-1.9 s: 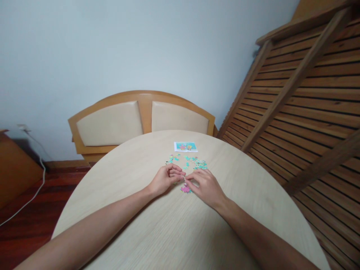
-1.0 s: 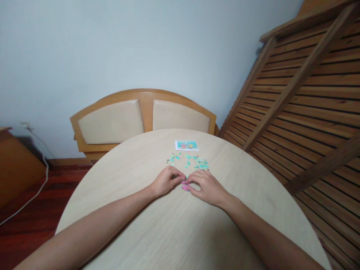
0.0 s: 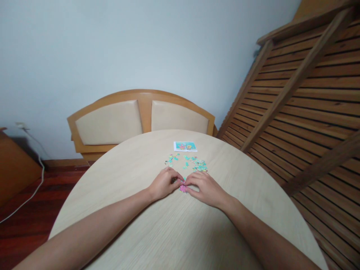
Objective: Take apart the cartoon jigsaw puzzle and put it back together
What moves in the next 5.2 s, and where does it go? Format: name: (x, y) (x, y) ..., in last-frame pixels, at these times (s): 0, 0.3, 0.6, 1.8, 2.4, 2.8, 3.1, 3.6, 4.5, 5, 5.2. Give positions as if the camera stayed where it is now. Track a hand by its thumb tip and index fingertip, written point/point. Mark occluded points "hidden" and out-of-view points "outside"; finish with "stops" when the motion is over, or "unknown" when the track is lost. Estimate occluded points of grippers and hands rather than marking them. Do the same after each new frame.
pink assembled puzzle section: (183, 189) (184, 189) (184, 189) (185, 190) (186, 189) (187, 190) (187, 188) (185, 184) (189, 203) (190, 193) (190, 194)
left hand: (183, 182)/(184, 183) (184, 183)/(184, 184) (182, 182)/(182, 180) (175, 160)/(173, 158) (182, 175)/(180, 175) (182, 182)/(187, 177) (181, 183)/(183, 182) (182, 185)/(187, 181) (186, 209)/(192, 203) (187, 202)/(193, 192) (186, 201)/(193, 192)
right hand: (184, 189)/(184, 187) (185, 191)/(183, 189) (186, 192)/(183, 189) (187, 193)/(182, 189) (188, 194)/(184, 190) (189, 193)/(185, 189) (188, 191)/(186, 187) (189, 187)/(185, 176) (193, 183)/(188, 181) stops

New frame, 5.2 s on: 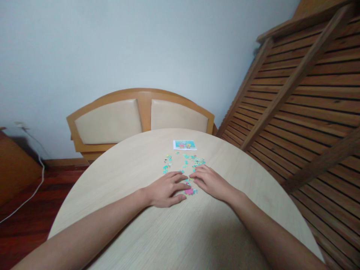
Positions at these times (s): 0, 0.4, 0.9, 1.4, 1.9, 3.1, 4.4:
yellow-green puzzle piece: hidden hidden (199, 190) (193, 191) (189, 193) stops
left hand: (185, 199)/(192, 190) (182, 193)/(189, 186) stops
right hand: (193, 180)/(188, 179) (196, 184)/(198, 184) (201, 193)/(201, 190) (196, 195)/(196, 194) (192, 197)/(191, 196) (188, 198)/(189, 192) (191, 194)/(194, 195)

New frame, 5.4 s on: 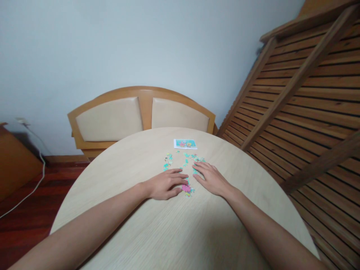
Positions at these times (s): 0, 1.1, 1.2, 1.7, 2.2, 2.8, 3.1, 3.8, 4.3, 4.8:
left hand: (181, 191)/(190, 187) (182, 190)/(190, 186) (182, 190)/(190, 187) (181, 187)/(186, 185) (181, 183)/(185, 183) (181, 181)/(184, 180) (185, 181)/(186, 180) (177, 182)/(183, 182) (178, 182)/(183, 182) (180, 186)/(184, 187)
right hand: (195, 174)/(192, 166) (194, 172)/(192, 166) (192, 174)/(190, 167) (192, 179)/(189, 179) (192, 179)/(188, 177) (191, 181)/(187, 173) (185, 179)/(184, 168) (185, 192)/(183, 179) (184, 192)/(183, 183) (186, 191)/(185, 188)

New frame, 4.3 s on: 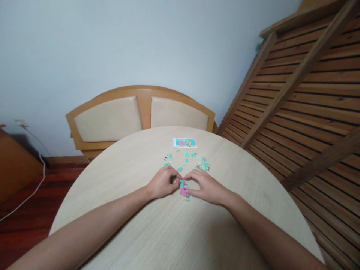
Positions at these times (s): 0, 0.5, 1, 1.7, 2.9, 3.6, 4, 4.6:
left hand: (178, 182)/(183, 181) (180, 186)/(184, 187) (180, 186)/(184, 187) (181, 185)/(184, 187) (183, 196)/(189, 193) stops
right hand: (185, 192)/(183, 182) (186, 191)/(185, 188) (198, 156)/(194, 154) (191, 179)/(189, 176) (195, 184)/(192, 183) (194, 188)/(192, 184) (193, 186)/(191, 185) (194, 185)/(187, 185)

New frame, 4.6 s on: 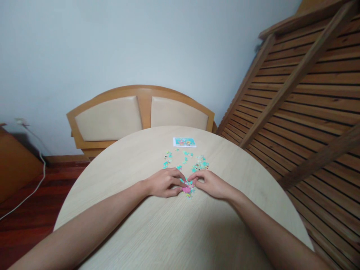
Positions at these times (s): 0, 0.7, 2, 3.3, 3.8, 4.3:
left hand: (181, 191)/(189, 190) (181, 191)/(188, 189) (177, 175)/(180, 169) (178, 174)/(180, 175) (179, 179)/(181, 177) (179, 181)/(180, 178)
right hand: (193, 182)/(186, 182) (192, 182)/(187, 182) (189, 184)/(186, 182) (186, 187)/(184, 181) (186, 186)/(185, 180) (183, 185)/(181, 179)

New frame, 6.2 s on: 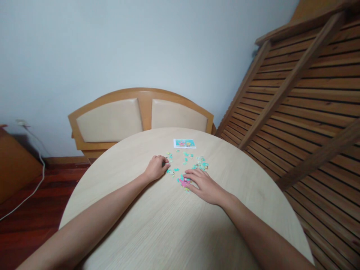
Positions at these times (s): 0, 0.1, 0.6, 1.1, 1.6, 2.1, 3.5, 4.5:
pale multicolored puzzle piece: (168, 163) (170, 163) (178, 173) (184, 184) (186, 185) (185, 185) hidden hidden
left hand: (169, 165)/(168, 164) (169, 165)/(168, 163) (178, 172)/(178, 173) (187, 189)/(183, 184) (189, 190)/(183, 187) (184, 191)/(186, 188) (175, 179)/(174, 174) (168, 168)/(170, 161)

